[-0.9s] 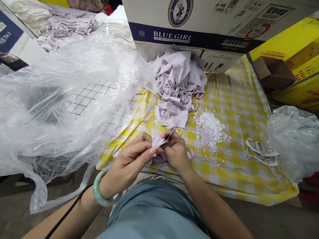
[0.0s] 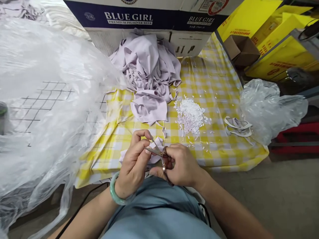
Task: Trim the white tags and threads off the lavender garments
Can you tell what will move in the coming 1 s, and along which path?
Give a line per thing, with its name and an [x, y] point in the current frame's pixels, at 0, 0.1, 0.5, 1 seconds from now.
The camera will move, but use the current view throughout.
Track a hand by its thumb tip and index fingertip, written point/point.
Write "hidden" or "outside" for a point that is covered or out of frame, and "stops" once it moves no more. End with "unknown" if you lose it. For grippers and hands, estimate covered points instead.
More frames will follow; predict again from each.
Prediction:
lavender camisole with straps: [154, 149] [155, 149] [156, 149] [144, 151]
metal scissors: [161, 154] [162, 154] [163, 154] [178, 153]
left hand: [149, 147]/[153, 155] [149, 147]/[155, 156] [152, 148]/[158, 156] [172, 146]/[175, 155]
right hand: [149, 173]/[168, 166] [149, 173]/[169, 166] [150, 171]/[169, 166] [166, 165]/[183, 169]

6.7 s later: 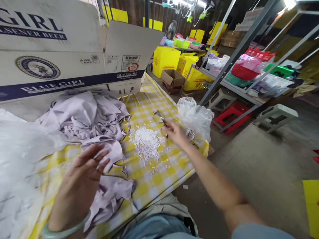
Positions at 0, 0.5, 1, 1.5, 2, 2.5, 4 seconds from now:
lavender camisole with straps: [109, 196] [109, 196] [109, 196] [106, 193] [78, 209] [87, 191] [96, 190]
crumpled lavender garment: [107, 150] [107, 150] [107, 150] [96, 157] [75, 169] stops
right hand: [163, 130]/[162, 124] [159, 121]/[159, 118] [63, 203]/[72, 210] [100, 146]/[104, 143] [79, 229]/[72, 206] [112, 195]/[101, 195] [106, 218]/[92, 231]

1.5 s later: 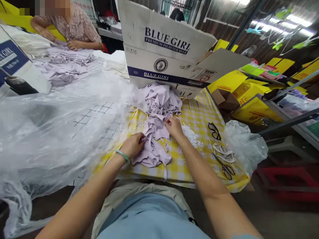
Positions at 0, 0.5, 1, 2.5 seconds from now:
lavender camisole with straps: [152, 153] [144, 147] [149, 142] [149, 146]
left hand: [145, 140]/[145, 137] [149, 132]/[146, 137] [132, 139]/[133, 139] [151, 147]/[157, 145]
right hand: [165, 121]/[168, 120] [146, 156]/[146, 143] [167, 152]/[162, 148] [161, 161]/[155, 161]

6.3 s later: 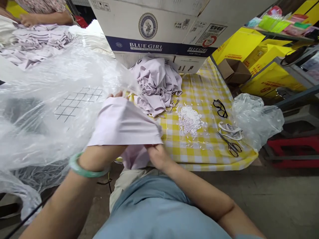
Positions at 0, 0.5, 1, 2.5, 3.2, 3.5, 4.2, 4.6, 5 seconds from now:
lavender camisole with straps: [127, 127] [148, 136] [150, 138] [147, 138] [145, 138] [144, 136] [146, 135] stops
right hand: [145, 140]/[141, 130] [154, 142]/[158, 142] [170, 146]/[172, 148] [190, 181]/[186, 171] [203, 119]/[198, 121] [201, 112]/[196, 113] [172, 145]/[175, 156] [169, 149]/[170, 159] [167, 152]/[164, 153]

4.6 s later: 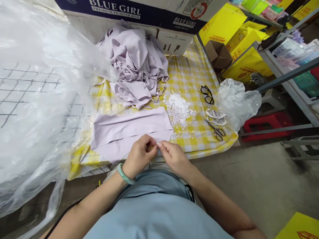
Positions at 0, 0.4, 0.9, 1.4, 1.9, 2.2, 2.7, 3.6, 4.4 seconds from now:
left hand: [156, 147]/[155, 147] [156, 148]/[151, 149] [149, 135]/[153, 130] [147, 128]/[150, 129] [147, 127]/[149, 131] [147, 128]/[149, 131] [147, 128]/[149, 131] [149, 128]/[155, 125] [100, 155]/[101, 163]
right hand: [158, 145]/[160, 154] [157, 148]/[154, 149] [155, 135]/[157, 139] [153, 130]/[154, 133] [152, 127]/[153, 131] [151, 127]/[153, 130] [152, 128]/[153, 130] [157, 136]/[156, 145] [142, 175]/[137, 172]

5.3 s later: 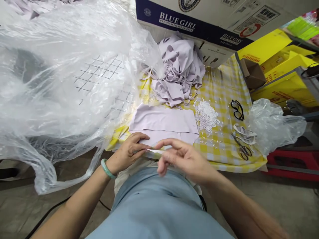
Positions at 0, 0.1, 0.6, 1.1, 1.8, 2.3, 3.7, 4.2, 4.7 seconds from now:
left hand: [146, 148]/[151, 149] [146, 149]/[149, 150] [145, 149]/[147, 150] [149, 123]/[153, 126] [149, 130]/[153, 126] [149, 123]/[150, 125] [149, 130]/[153, 126] [145, 110]/[140, 111] [145, 110]/[139, 109]
right hand: [164, 154]/[154, 149] [173, 134]/[162, 133] [167, 91]/[164, 93] [150, 127]/[145, 130] [155, 135]/[153, 141] [153, 127]/[151, 129] [156, 135]/[153, 145] [196, 123]/[197, 126] [197, 116]/[199, 116]

